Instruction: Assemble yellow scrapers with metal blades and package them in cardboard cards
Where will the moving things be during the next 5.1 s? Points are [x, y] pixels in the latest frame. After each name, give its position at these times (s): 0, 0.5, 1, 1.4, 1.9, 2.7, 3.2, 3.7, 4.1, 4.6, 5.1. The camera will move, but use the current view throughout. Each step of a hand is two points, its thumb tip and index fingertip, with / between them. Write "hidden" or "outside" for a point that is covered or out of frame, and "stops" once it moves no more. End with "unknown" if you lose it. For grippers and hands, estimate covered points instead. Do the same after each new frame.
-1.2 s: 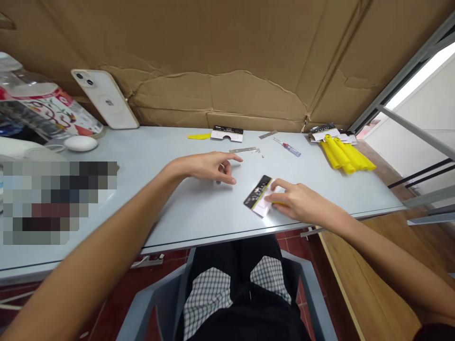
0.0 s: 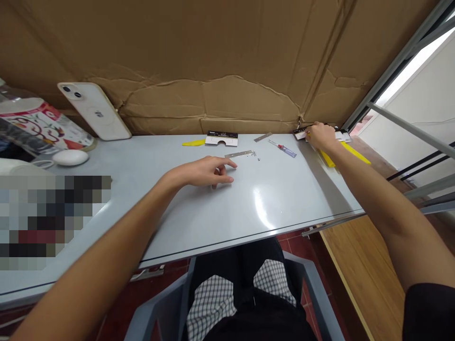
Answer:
yellow scraper with cardboard card: [310, 155] [300, 148] stops
bare yellow scraper handle: hidden [345, 151] [343, 153] [342, 144] [348, 151] [346, 122] [247, 172] [247, 196] [242, 196] stops
small yellow clamp plate: [194, 143] [194, 143] [194, 143] [194, 143] [194, 143] [194, 143] [194, 143] [194, 143] [194, 143] [196, 142] [200, 151]
left hand: [233, 181]/[235, 170] [234, 181]/[235, 171] [234, 179]/[234, 172] [234, 180]/[234, 171] [234, 180]/[234, 171] [234, 179]/[236, 171] [231, 146]/[231, 146] [238, 173]/[239, 162] [228, 183]/[232, 170] [202, 127]/[206, 134] [195, 157]/[199, 157]

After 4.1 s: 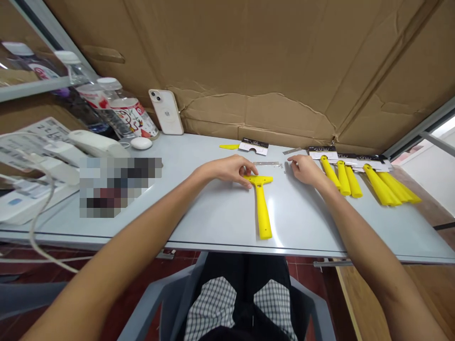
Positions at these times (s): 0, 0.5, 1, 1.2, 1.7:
small yellow clamp plate: [229, 147] [231, 147] [232, 155] [236, 159] [236, 160]
left hand: [252, 189]/[257, 178] [241, 135]/[242, 141] [227, 160]/[230, 160] [232, 162]/[233, 161] [238, 136]/[245, 145]
right hand: [293, 166]/[287, 162] [299, 157]/[295, 152] [301, 164]/[297, 163] [299, 165]/[295, 164] [302, 142]/[290, 151]

